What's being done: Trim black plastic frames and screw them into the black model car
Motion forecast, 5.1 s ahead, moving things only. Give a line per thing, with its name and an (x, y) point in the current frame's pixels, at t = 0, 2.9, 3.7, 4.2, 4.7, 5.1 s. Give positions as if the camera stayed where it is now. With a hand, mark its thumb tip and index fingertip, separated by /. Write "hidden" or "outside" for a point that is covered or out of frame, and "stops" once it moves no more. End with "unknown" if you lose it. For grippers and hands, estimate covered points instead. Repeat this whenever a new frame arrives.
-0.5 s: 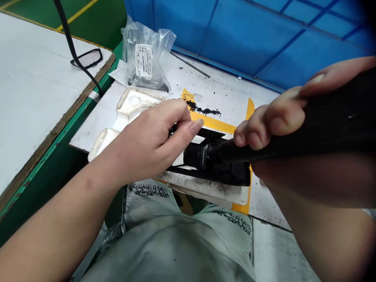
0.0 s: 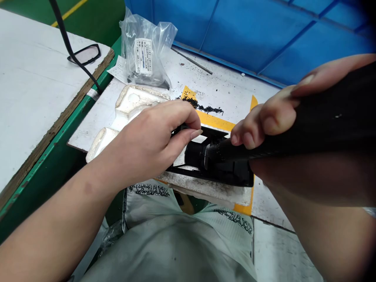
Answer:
black model car: (193, 157) (193, 157) (235, 119) (256, 80) (201, 139) (194, 146)
black plastic window frame: hidden hidden (207, 157) (231, 128) (315, 181) outside
left hand: (194, 129)/(196, 132) (201, 189)/(215, 129) (221, 166)/(225, 70) (246, 131)/(240, 15) (196, 172)/(209, 107) unknown

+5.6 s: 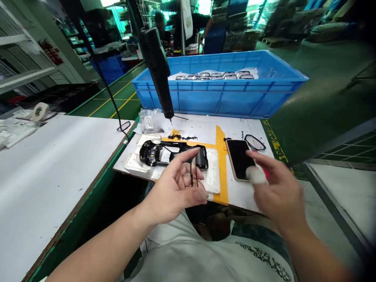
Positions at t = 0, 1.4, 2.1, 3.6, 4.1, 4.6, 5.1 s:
black plastic window frame: (193, 171) (197, 185) (199, 182) (207, 196) (206, 198) (201, 199) (199, 201)
red utility knife: (266, 172) (246, 183) (253, 229) (246, 223) hidden hidden hidden
left hand: (207, 191)/(197, 150) (215, 208)/(201, 158) (207, 179)/(204, 166) (230, 235)/(215, 166) (226, 227)/(214, 170) (224, 240)/(207, 173) (221, 246)/(206, 176)
right hand: (248, 168)/(249, 153) (239, 188)/(241, 179) (214, 211)/(223, 202) (234, 193)/(228, 182) (213, 193)/(231, 202) (205, 191)/(230, 202) (201, 192)/(228, 202)

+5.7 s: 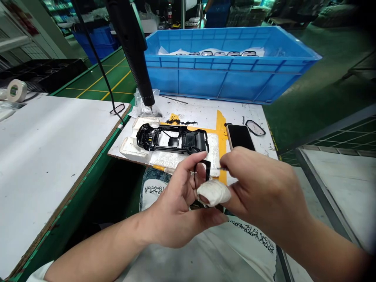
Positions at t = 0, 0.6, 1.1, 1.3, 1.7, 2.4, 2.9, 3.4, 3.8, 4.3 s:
black plastic window frame: (203, 182) (202, 183) (202, 184) (200, 186) (199, 187) (197, 178) (194, 181) (199, 173) (197, 173) (193, 171)
red utility knife: hidden hidden hidden hidden hidden (227, 181) (243, 176) (232, 182) (223, 186) hidden
left hand: (230, 223)/(208, 156) (226, 226)/(204, 158) (229, 227)/(206, 157) (221, 223)/(205, 158) (199, 210)/(201, 157) (204, 199)/(190, 149) (210, 226)/(214, 168) (219, 209)/(211, 151) (221, 205)/(203, 151) (213, 200)/(200, 154)
right hand: (211, 172)/(232, 184) (205, 176)/(221, 187) (212, 173)/(228, 187) (212, 178)/(228, 191) (203, 190)/(234, 187) (208, 179)/(220, 189) (217, 193)/(211, 179) (197, 205)/(225, 179) (198, 189)/(226, 185) (203, 183)/(222, 189)

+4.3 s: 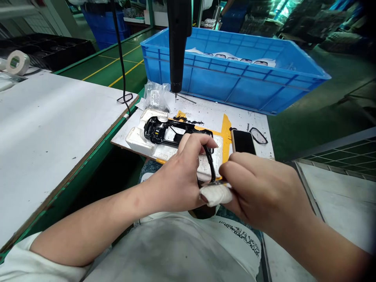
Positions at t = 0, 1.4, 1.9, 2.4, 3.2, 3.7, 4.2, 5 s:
black plastic window frame: (206, 166) (204, 171) (211, 157) (220, 176) (222, 172) (212, 170) (215, 174) (213, 181)
red utility knife: hidden (228, 188) (251, 170) (273, 165) (251, 173) (239, 178) hidden hidden
left hand: (222, 195)/(215, 150) (221, 198)/(213, 153) (218, 178)/(211, 128) (229, 200)/(240, 152) (222, 187)/(242, 147) (218, 186)/(227, 144) (208, 187)/(230, 141) (209, 193)/(225, 153)
right hand: (219, 177)/(234, 186) (221, 179)/(229, 187) (220, 167)/(226, 173) (245, 168)/(245, 153) (223, 185)/(249, 177) (217, 181)/(238, 178) (226, 183)/(238, 170) (222, 178)/(234, 182)

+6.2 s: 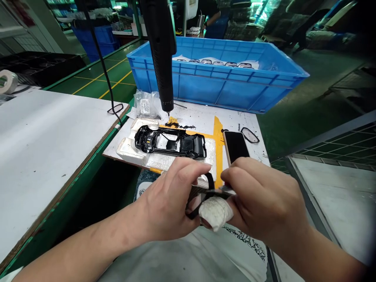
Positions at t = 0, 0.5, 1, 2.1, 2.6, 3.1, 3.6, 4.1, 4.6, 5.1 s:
black plastic window frame: (201, 194) (198, 192) (198, 191) (196, 195) (195, 196) stops
red utility knife: (227, 192) (226, 190) (222, 192) (224, 192) (220, 194) (218, 194) (213, 193) (220, 193) stops
left hand: (197, 200)/(211, 168) (190, 193)/(210, 166) (188, 194)/(210, 168) (189, 200)/(210, 171) (201, 211)/(207, 171) (200, 212)/(206, 171) (195, 206)/(208, 171) (186, 201)/(208, 173) (191, 203)/(210, 175) (188, 201)/(209, 174)
right hand: (214, 187)/(230, 194) (214, 187)/(235, 195) (218, 183)/(233, 198) (212, 192)/(231, 196) (209, 187)/(220, 193) (209, 190)/(218, 196) (209, 190)/(223, 199) (211, 188)/(225, 196) (210, 190)/(231, 200) (212, 189)/(228, 201)

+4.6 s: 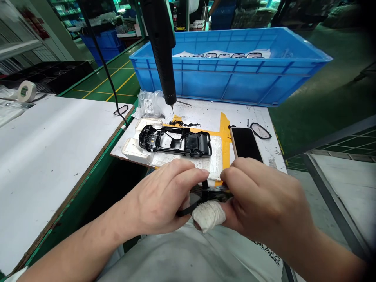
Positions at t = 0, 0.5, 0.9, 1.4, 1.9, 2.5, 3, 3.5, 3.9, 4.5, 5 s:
black plastic window frame: (194, 197) (195, 197) (187, 184) (192, 192) (197, 170) (199, 181) (203, 196) (203, 182) (199, 178) (204, 178) (203, 182)
red utility knife: (223, 193) (221, 194) (239, 187) (232, 178) (244, 173) (233, 193) (248, 169) (246, 175) (253, 170) (241, 171) (225, 179)
left hand: (193, 202)/(211, 174) (190, 200)/(210, 172) (206, 207)/(201, 161) (198, 192)/(224, 192) (189, 158)/(197, 168) (195, 165)/(200, 179) (200, 175)/(202, 193) (200, 192)/(211, 163) (202, 149)/(210, 152) (191, 144)/(201, 146) (193, 146)/(205, 149)
right hand: (212, 189)/(235, 200) (214, 188)/(232, 202) (242, 201)/(231, 191) (210, 178)/(212, 185) (232, 184)/(221, 166) (222, 211)/(234, 194) (254, 207)/(239, 180) (219, 176)/(213, 172) (227, 191)/(229, 162) (231, 175)/(217, 184) (233, 176)/(214, 181)

